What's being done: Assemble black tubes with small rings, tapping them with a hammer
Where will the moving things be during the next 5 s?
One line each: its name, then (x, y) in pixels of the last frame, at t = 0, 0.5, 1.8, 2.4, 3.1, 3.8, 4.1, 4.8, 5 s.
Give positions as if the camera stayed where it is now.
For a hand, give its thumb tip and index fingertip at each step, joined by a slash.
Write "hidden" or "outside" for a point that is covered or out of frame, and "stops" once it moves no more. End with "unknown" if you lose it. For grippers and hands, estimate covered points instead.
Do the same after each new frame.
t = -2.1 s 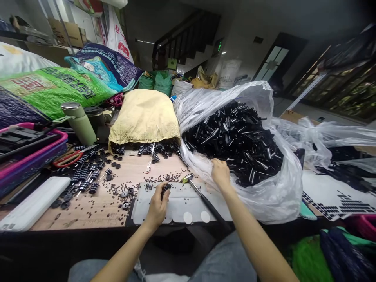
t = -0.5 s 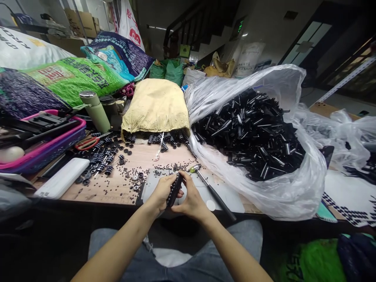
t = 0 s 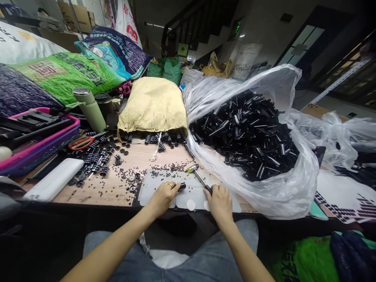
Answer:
small hammer with yellow-green tip and black handle: (208, 189) (205, 200) (213, 199) stops
black ribbed ring piece: hidden hidden (174, 146) (162, 181) (169, 168) (166, 193) (167, 193) (166, 191) (168, 194)
glossy black tube piece: hidden hidden hidden (204, 146) (176, 164) (176, 180) (178, 188) (192, 193) (181, 197)
left hand: (174, 191)/(182, 184) (182, 196)/(181, 182) (174, 150)/(178, 147) (172, 172)/(169, 170) (181, 165)/(175, 168) (177, 183)/(174, 188) (179, 185)/(179, 187) (172, 177)/(177, 177) (175, 176)/(178, 174)
right hand: (206, 188)/(210, 188) (208, 209)/(207, 218) (207, 152)/(207, 151) (207, 153)/(206, 151) (193, 176)/(193, 160) (171, 201)/(188, 167) (171, 208)/(187, 168) (191, 210)/(187, 177) (173, 223)/(185, 175)

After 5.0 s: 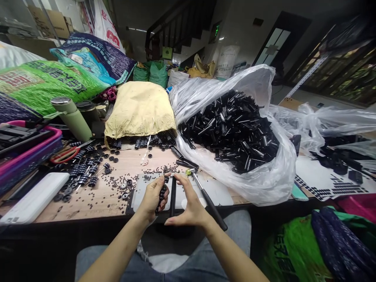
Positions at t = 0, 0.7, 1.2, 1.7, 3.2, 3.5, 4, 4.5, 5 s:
black ribbed ring piece: (161, 196) (165, 199) (174, 193) (169, 191) hidden hidden hidden hidden hidden
glossy black tube piece: (173, 197) (169, 196) (177, 192) (173, 189) hidden hidden hidden hidden hidden
black ribbed ring piece: hidden hidden hidden hidden hidden hidden (173, 150) (165, 155) (148, 175)
left hand: (166, 177)/(170, 175) (171, 180)/(175, 185) (175, 196)/(179, 183) (166, 195)/(175, 188) (175, 164)/(180, 164) (176, 147)/(172, 146) (176, 153)/(171, 147) (170, 157)/(165, 152) (154, 177)/(151, 170)
right hand: (167, 224)/(176, 175) (164, 218)/(173, 178) (174, 202)/(178, 180) (206, 202)/(204, 206) (195, 188)/(198, 173) (192, 180)/(190, 174) (190, 178)/(188, 174) (168, 167)/(169, 165) (165, 173)/(171, 168)

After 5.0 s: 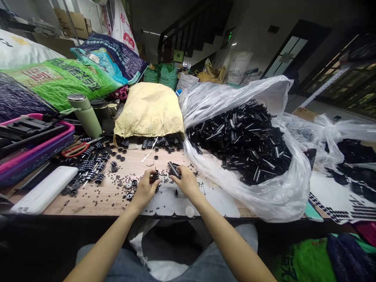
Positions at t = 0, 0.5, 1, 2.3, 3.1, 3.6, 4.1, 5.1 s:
black ribbed ring piece: (154, 177) (151, 184) (155, 185) (164, 199) (144, 201) (119, 189) (98, 189) (155, 185)
glossy black tube piece: (175, 170) (167, 174) stops
left hand: (160, 180)/(157, 173) (164, 184)/(160, 170) (157, 185)/(158, 182) (169, 199)/(173, 189) (151, 198)/(154, 187) (129, 187)/(130, 186) (107, 186)/(107, 182) (161, 182)/(160, 172)
right hand: (171, 177)/(176, 173) (171, 194)/(169, 191) (172, 194)/(169, 191) (176, 191)/(175, 189) (155, 191)/(153, 191) (138, 179)/(134, 178) (129, 189)/(127, 189) (172, 183)/(166, 181)

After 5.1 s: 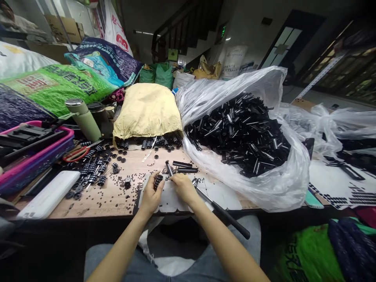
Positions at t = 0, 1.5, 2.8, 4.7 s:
small hammer with yellow-green tip and black handle: (217, 208) (217, 208) (191, 211) (216, 200)
black ribbed ring piece: (157, 183) (172, 198) (168, 195) hidden
glossy black tube piece: (170, 170) (176, 195) (170, 194) hidden
left hand: (163, 180)/(162, 170) (179, 179)/(181, 183) (185, 200)/(186, 186) (156, 140)/(149, 139)
right hand: (174, 180)/(168, 178) (172, 212)/(181, 177) (184, 205)/(186, 213) (156, 135)/(163, 135)

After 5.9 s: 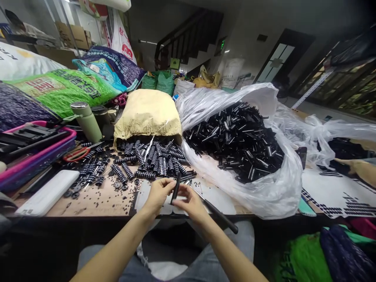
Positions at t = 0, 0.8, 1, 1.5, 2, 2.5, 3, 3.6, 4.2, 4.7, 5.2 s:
small hammer with yellow-green tip and black handle: (213, 208) (213, 208) (213, 208) (213, 208) (213, 208) (213, 208) (206, 215) (212, 204) (217, 206) stops
glossy black tube piece: (176, 189) (186, 208) (186, 208) (180, 203) (177, 205) (181, 197) (180, 198) hidden hidden hidden hidden
black ribbed ring piece: hidden hidden (147, 173) (168, 198) (173, 207) (178, 199) (178, 200) (186, 229) hidden hidden hidden
black ribbed ring piece: hidden hidden hidden hidden hidden hidden hidden hidden (165, 169) (165, 178) (178, 189)
glossy black tube piece: hidden hidden hidden hidden hidden hidden hidden hidden (185, 177) (179, 192) (182, 193)
left hand: (177, 181)/(176, 184) (149, 177)/(151, 173) (151, 177)/(153, 172) (172, 183)/(175, 180) (180, 187)/(182, 190) (178, 202)/(185, 193) (181, 206)/(185, 194) (180, 185)/(179, 178) (169, 171)/(168, 163) (172, 180)/(169, 176) (183, 192)/(178, 189)
right hand: (174, 201)/(175, 186) (181, 224)/(187, 191) (183, 223)/(188, 191) (176, 226)/(183, 183) (174, 223)/(181, 184) (195, 201)/(200, 189) (207, 215)/(205, 224) (210, 204)/(211, 212) (191, 178)/(188, 179) (183, 179)/(181, 180) (182, 208)/(179, 181)

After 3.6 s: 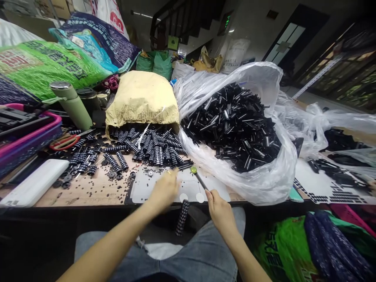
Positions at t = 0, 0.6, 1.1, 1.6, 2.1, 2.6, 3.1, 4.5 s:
small hammer with yellow-green tip and black handle: (209, 193) (214, 197) (214, 197) (214, 197) (214, 197) (214, 197) (214, 197) (207, 201)
black ribbed ring piece: hidden (162, 159) (162, 168) (175, 178) (158, 181) (166, 185) (170, 192) (177, 183)
glossy black tube piece: hidden (182, 166) (176, 181) (179, 182) (178, 180) (179, 192) (176, 195) (181, 181)
left hand: (177, 175)/(176, 167) (166, 161)/(164, 152) (169, 170)/(166, 166) (180, 181)/(175, 179) (159, 186)/(158, 180) (168, 169)/(173, 167) (175, 173)/(178, 170) (173, 190)/(181, 182)
right hand: (207, 193)/(208, 200) (188, 168)/(186, 168) (180, 169)/(178, 169) (179, 197)/(176, 170) (175, 199)/(176, 165) (172, 220)/(183, 171) (168, 225)/(183, 174) (203, 197)/(203, 205)

